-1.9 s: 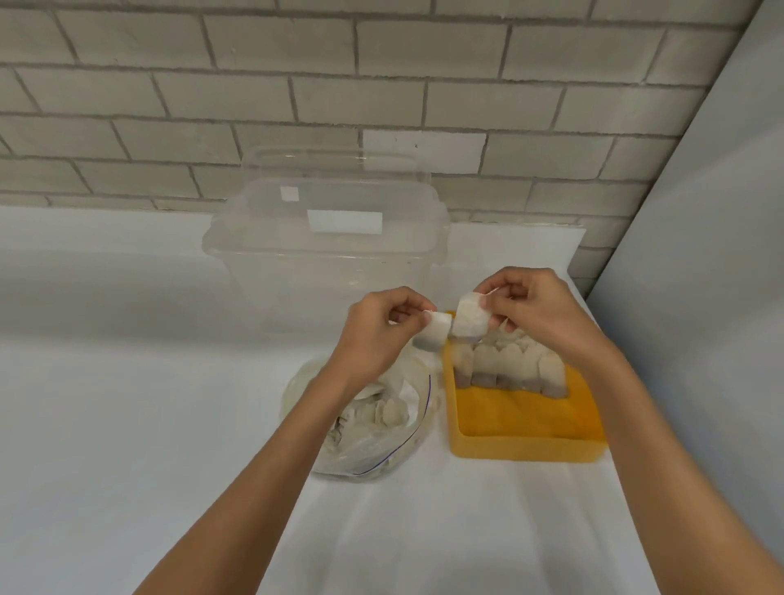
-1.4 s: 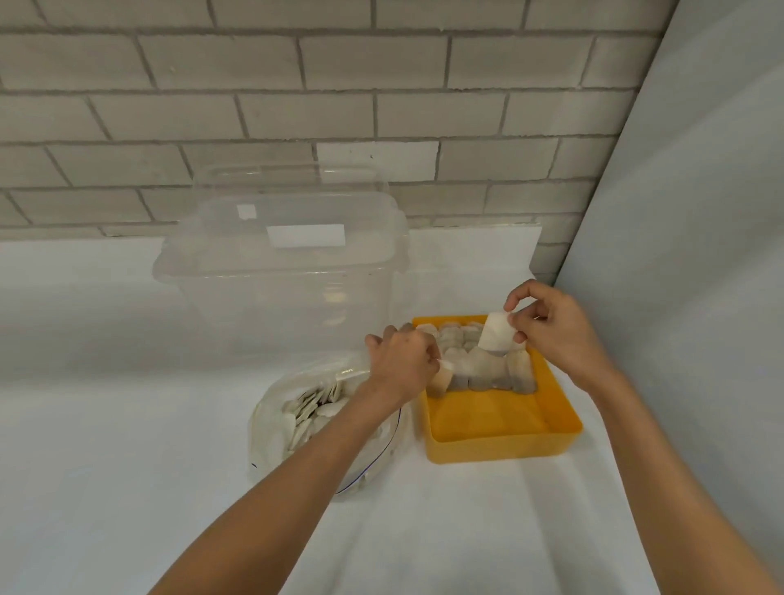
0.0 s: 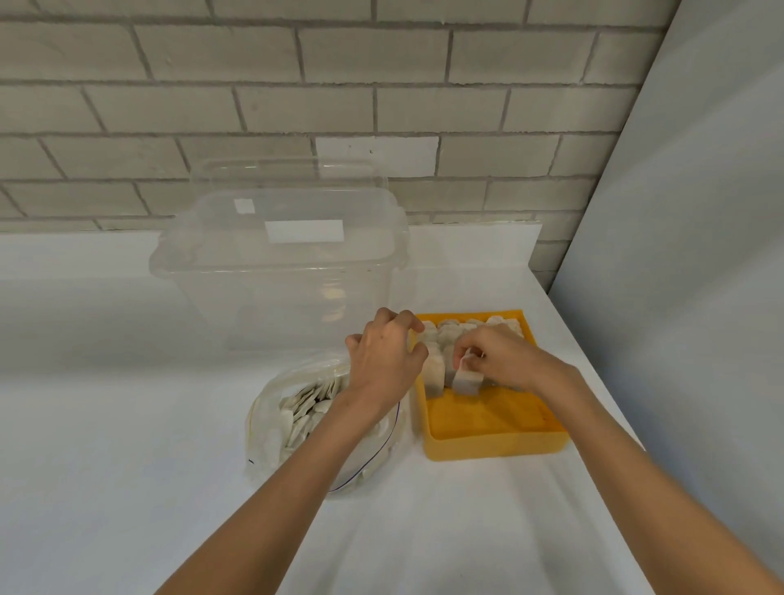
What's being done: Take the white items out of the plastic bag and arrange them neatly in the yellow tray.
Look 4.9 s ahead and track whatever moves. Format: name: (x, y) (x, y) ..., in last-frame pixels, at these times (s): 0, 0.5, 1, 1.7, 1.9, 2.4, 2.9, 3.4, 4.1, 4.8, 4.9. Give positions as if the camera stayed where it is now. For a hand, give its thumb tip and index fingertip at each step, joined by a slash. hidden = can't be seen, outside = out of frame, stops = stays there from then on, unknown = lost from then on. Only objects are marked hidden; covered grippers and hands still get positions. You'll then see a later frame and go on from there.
white tea bag: hidden hidden hidden hidden hidden (327, 377) (309, 379) (307, 384) (387, 348) (406, 348) (406, 347)
white tea bag: hidden hidden hidden hidden hidden hidden hidden (337, 397) (444, 347) (483, 378) (483, 377)
left hand: (417, 339)/(422, 322) (406, 344)/(411, 333) (399, 345)/(404, 335) (313, 390)/(327, 391) (299, 397)/(318, 394) (320, 364)/(319, 356) (305, 360)/(306, 365) (301, 362)/(304, 369) (385, 327)/(386, 334) (405, 327)/(407, 332) (406, 327)/(407, 332)
right hand: (465, 356)/(453, 368) (465, 359)/(444, 354) (454, 357)/(437, 341) (356, 383)/(340, 390) (353, 397)/(331, 391) (336, 366)/(335, 369) (343, 398)/(320, 403) (340, 385)/(335, 391) (438, 333)/(430, 328) (489, 360)/(482, 357) (488, 356)/(482, 353)

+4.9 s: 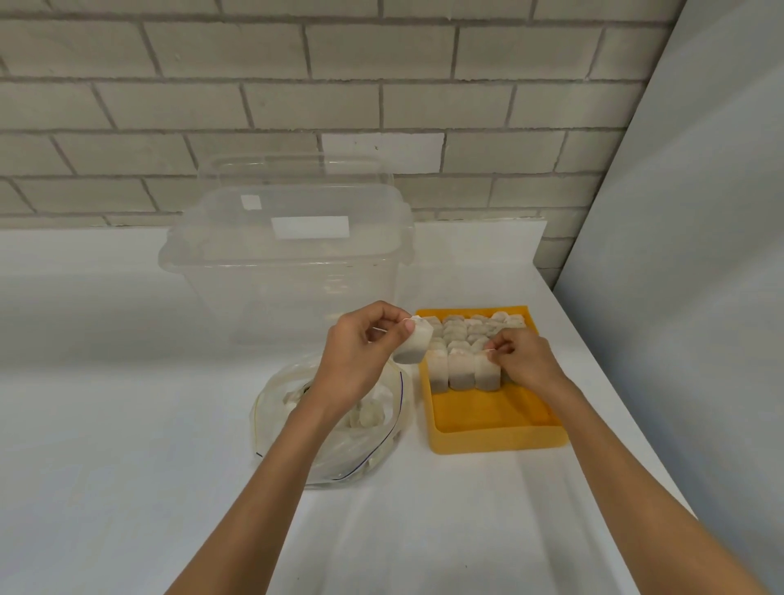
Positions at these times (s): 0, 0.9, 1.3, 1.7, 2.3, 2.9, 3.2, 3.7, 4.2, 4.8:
white tea bag: (413, 340) (531, 372) (518, 373) (512, 371) (515, 371) (513, 373) (515, 377) (514, 376) (510, 367) (510, 368)
left hand: (412, 320)/(414, 325) (518, 356)/(521, 354) (503, 361)/(510, 358) (492, 347)/(499, 344) (442, 326)/(450, 318) (429, 359)/(439, 349) (431, 359)/(441, 349) (433, 361)/(442, 353) (421, 361)/(430, 353) (330, 363)/(345, 363)
right hand: (493, 351)/(487, 348) (554, 339)/(540, 333) (555, 350)/(542, 346) (552, 347)/(541, 342) (526, 335)/(511, 331) (524, 348)/(517, 341) (519, 342)/(515, 348) (523, 350)/(518, 333) (522, 346)/(507, 337) (418, 346)/(404, 346)

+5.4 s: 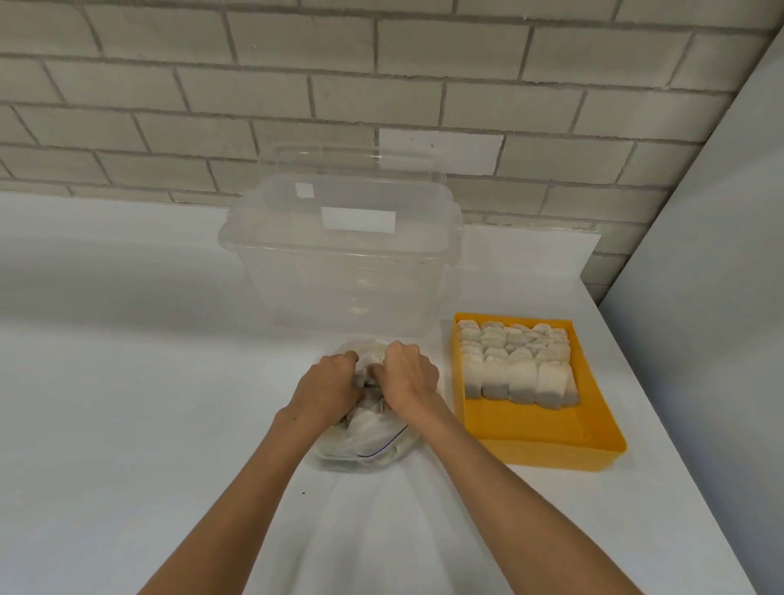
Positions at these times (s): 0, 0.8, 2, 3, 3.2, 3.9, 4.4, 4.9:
white tea bag: hidden (405, 342) (564, 382) (570, 392) stops
white tea bag: hidden (392, 355) (478, 369) (480, 368) (499, 371) (550, 392) stops
left hand: (358, 380)/(352, 365) (389, 352)/(392, 348) (476, 354)/(478, 359) (473, 354)/(475, 359) (492, 355)/(492, 361) (536, 383)/(538, 387) (535, 375)/(532, 349) (453, 353)/(456, 350)
right hand: (378, 359)/(390, 363) (404, 356)/(401, 349) (583, 387)/(568, 377) (569, 361)/(564, 364) (572, 358)/(564, 357) (581, 364)/(570, 360) (582, 350)/(570, 349) (474, 348)/(461, 345)

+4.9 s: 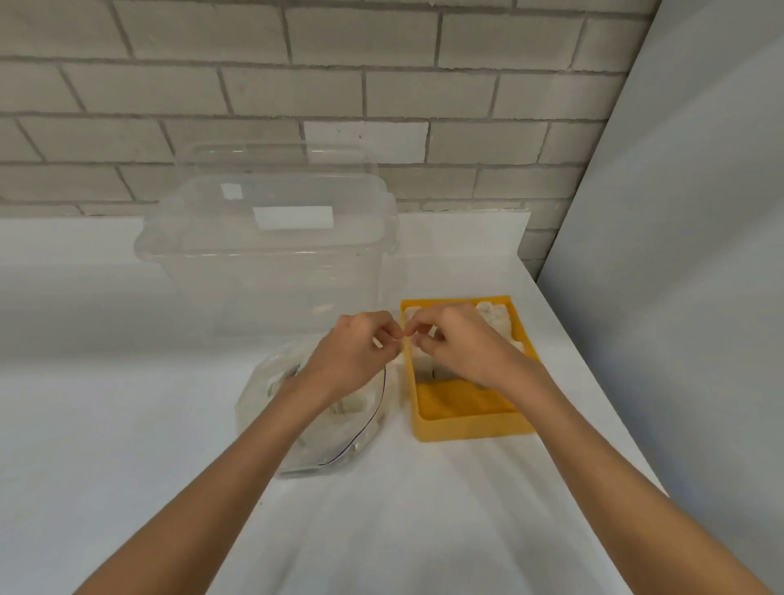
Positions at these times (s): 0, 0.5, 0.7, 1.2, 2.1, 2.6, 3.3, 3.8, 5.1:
white tea bag: hidden hidden hidden (332, 353) (324, 346) (342, 350) (444, 314) (462, 371) (462, 367)
white tea bag: hidden hidden hidden hidden hidden hidden (397, 333) (390, 339) (424, 342)
white tea bag: hidden hidden hidden hidden hidden hidden (412, 335) (404, 341) (449, 342)
left hand: (398, 340)/(401, 338) (312, 403)/(320, 396) (311, 400)/(321, 391) (325, 362)/(332, 357) (342, 362)/(341, 350) (337, 351)/(356, 349) (404, 336)/(413, 328) (394, 342)/(403, 335) (450, 327)/(445, 316)
right hand: (416, 334)/(404, 332) (348, 401)/(321, 405) (341, 401)/(331, 397) (339, 346)/(340, 346) (330, 358)/(328, 341) (337, 338)/(338, 326) (455, 292)/(445, 288) (466, 353)/(459, 354) (437, 331)/(438, 322)

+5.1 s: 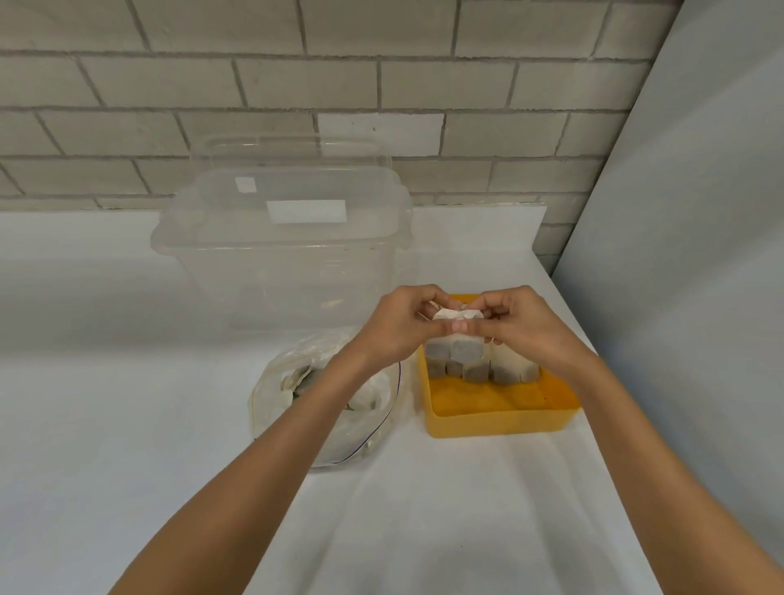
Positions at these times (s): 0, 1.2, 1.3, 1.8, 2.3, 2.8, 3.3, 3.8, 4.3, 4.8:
white tea bag: (440, 337) (438, 368) (438, 368) (436, 365) (436, 365) (436, 365) (436, 365) (436, 365) (436, 365) hidden
white tea bag: (466, 337) (484, 366) (482, 365) (457, 368) stops
white tea bag: hidden hidden hidden hidden hidden hidden hidden hidden (339, 359) (362, 330)
left hand: (466, 323)/(461, 312) (443, 341)/(446, 326) (446, 336)/(446, 323) (435, 330)/(438, 325) (432, 332)/(436, 328) (415, 336)/(420, 330) (312, 378)/(331, 380) (324, 439)/(320, 372) (326, 377)/(325, 360) (344, 364)/(348, 355)
right hand: (453, 326)/(453, 317) (487, 353)/(481, 347) (484, 353)/(478, 345) (455, 354)/(451, 352) (462, 351)/(453, 342) (450, 325)/(439, 311) (352, 375)/(329, 375) (343, 422)/(319, 386) (339, 365)/(342, 367) (354, 351)/(352, 349)

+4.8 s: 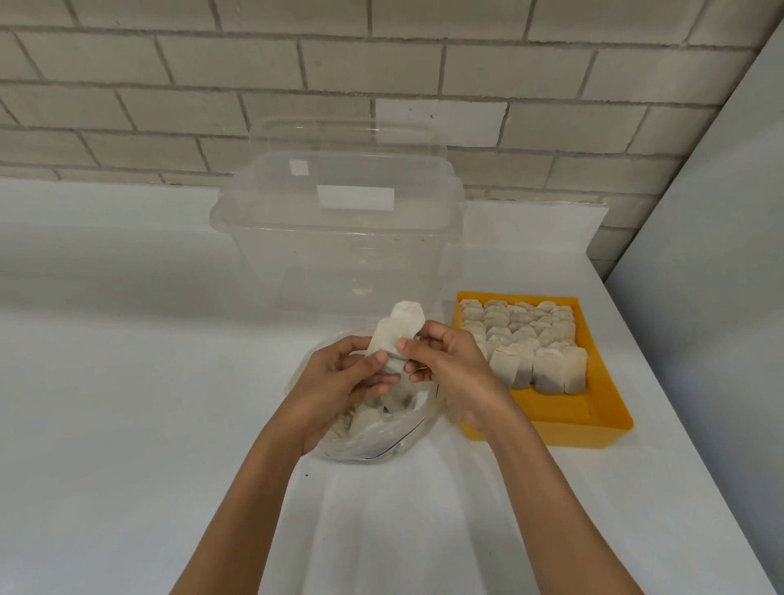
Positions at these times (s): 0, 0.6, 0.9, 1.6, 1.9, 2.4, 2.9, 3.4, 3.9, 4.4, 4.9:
white tea bag: (405, 323) (393, 314) (405, 317) (486, 379) (479, 371) (485, 377) (485, 377) (485, 377) (485, 377) (485, 377) hidden
white tea bag: hidden hidden (409, 349) (421, 358) (420, 357) (451, 344) (509, 347) (506, 376) (509, 385) stops
white tea bag: (387, 345) (394, 346) (393, 346) (404, 356) (402, 358) (428, 345) (466, 326) (456, 338) (485, 336) (552, 369) (535, 380)
left hand: (386, 355)/(390, 346) (403, 348)/(408, 331) (403, 350)/(412, 331) (415, 358)/(424, 354) (414, 359)/(422, 355) (441, 343)/(445, 336) (467, 318)/(474, 321) (458, 328)/(461, 314) (486, 328)/(488, 316) (551, 355)/(552, 353) (534, 363)/(538, 363)
right hand: (396, 343)/(394, 340) (414, 324)/(396, 323) (415, 304)/(412, 298) (491, 367)/(487, 369) (485, 355)/(477, 357) (458, 325)/(456, 322) (519, 339)/(516, 337) (518, 365)/(514, 365) (537, 362)/(532, 356) (591, 358)/(581, 349) (586, 362)/(574, 356)

